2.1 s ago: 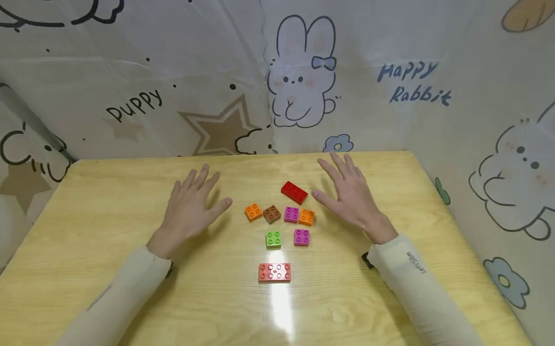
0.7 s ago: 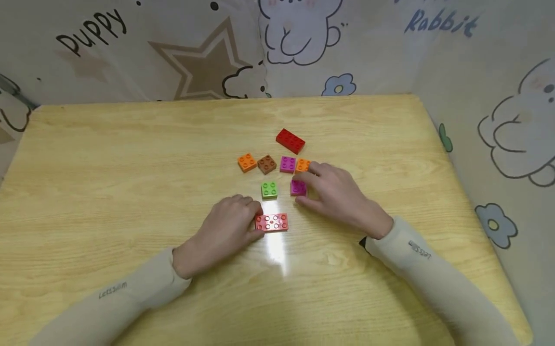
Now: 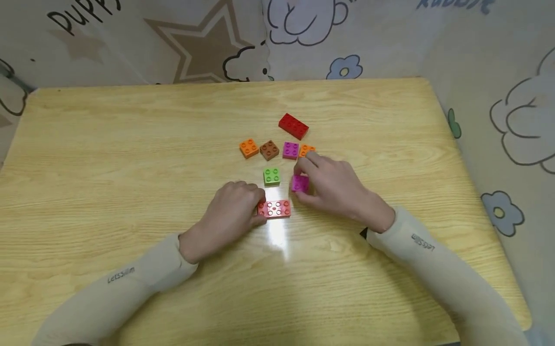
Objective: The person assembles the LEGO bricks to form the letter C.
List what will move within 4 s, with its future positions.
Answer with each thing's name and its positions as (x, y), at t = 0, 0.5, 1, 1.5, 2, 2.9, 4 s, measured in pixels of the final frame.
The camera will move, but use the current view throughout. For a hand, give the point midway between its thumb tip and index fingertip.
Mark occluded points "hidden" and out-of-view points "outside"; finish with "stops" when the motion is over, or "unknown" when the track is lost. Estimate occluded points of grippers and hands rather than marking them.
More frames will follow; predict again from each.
magenta square brick: (300, 184) (292, 202) (290, 204) stops
left hand: (263, 215) (263, 214) (263, 214) (263, 215) (263, 215) (264, 212) (271, 178)
right hand: (297, 183) (288, 202) (285, 205) stops

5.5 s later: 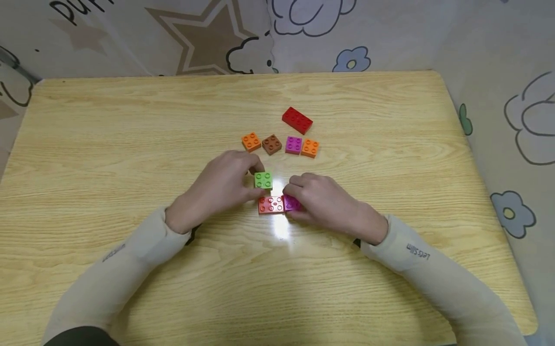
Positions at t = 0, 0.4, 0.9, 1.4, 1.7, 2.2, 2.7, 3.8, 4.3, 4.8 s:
green square brick: (263, 181) (260, 187) (258, 193) (258, 200) (259, 203) (258, 202) (257, 202) (258, 203) stops
left hand: (266, 185) (262, 192) (259, 198) (258, 204) (260, 207) (261, 206) (260, 206) (261, 208) (261, 206) (257, 169)

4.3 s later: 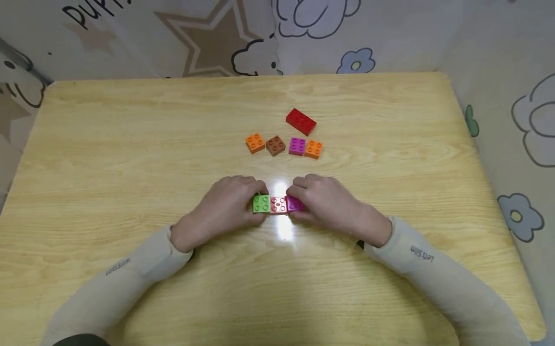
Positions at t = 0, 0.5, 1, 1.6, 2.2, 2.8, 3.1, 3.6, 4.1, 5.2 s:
orange square brick: (255, 143) (255, 143) (255, 143) (255, 144) (251, 148) (257, 167) (259, 179) (257, 188) (258, 196) (259, 202)
left hand: (264, 206) (261, 169) (257, 142) (256, 148) (255, 150) (260, 170) (262, 182) (262, 192) (262, 201) (261, 204)

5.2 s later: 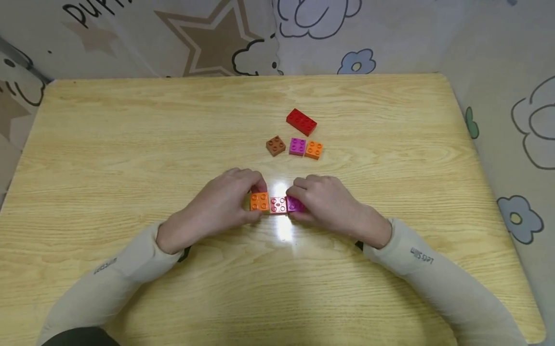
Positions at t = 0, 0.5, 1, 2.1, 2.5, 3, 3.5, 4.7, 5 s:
left hand: (261, 204) (262, 205) (263, 206) (262, 203) (263, 202) (263, 205) (263, 205) (264, 204) (263, 176)
right hand: (290, 206) (289, 206) (270, 202) (266, 203) (268, 206) (265, 204) (273, 203) (289, 207) (289, 208)

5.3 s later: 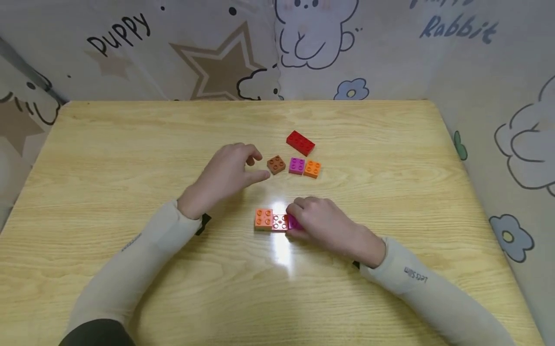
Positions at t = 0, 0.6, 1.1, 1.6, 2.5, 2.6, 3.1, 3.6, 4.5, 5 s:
brown square brick: (276, 165) (277, 164) (277, 164) (282, 175) (271, 194) (271, 194) (267, 204) (265, 210) stops
left hand: (265, 168) (279, 167) (278, 169) (285, 178) (275, 196) (275, 198) (270, 204) (269, 213) stops

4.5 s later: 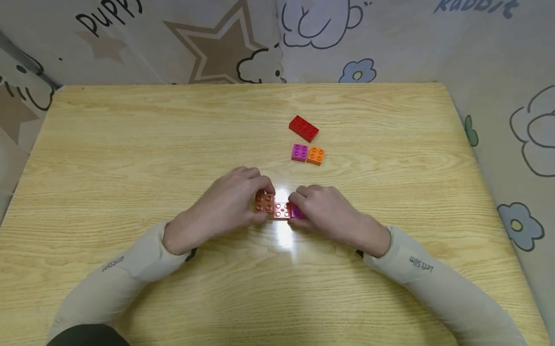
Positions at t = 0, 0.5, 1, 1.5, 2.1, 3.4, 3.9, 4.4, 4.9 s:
magenta square brick: (299, 153) (299, 153) (299, 153) (299, 153) (299, 153) (301, 152) (299, 152) (293, 154) (289, 158)
left hand: (269, 205) (272, 206) (273, 206) (272, 206) (279, 187) (299, 153) (298, 154) (292, 159) (290, 163)

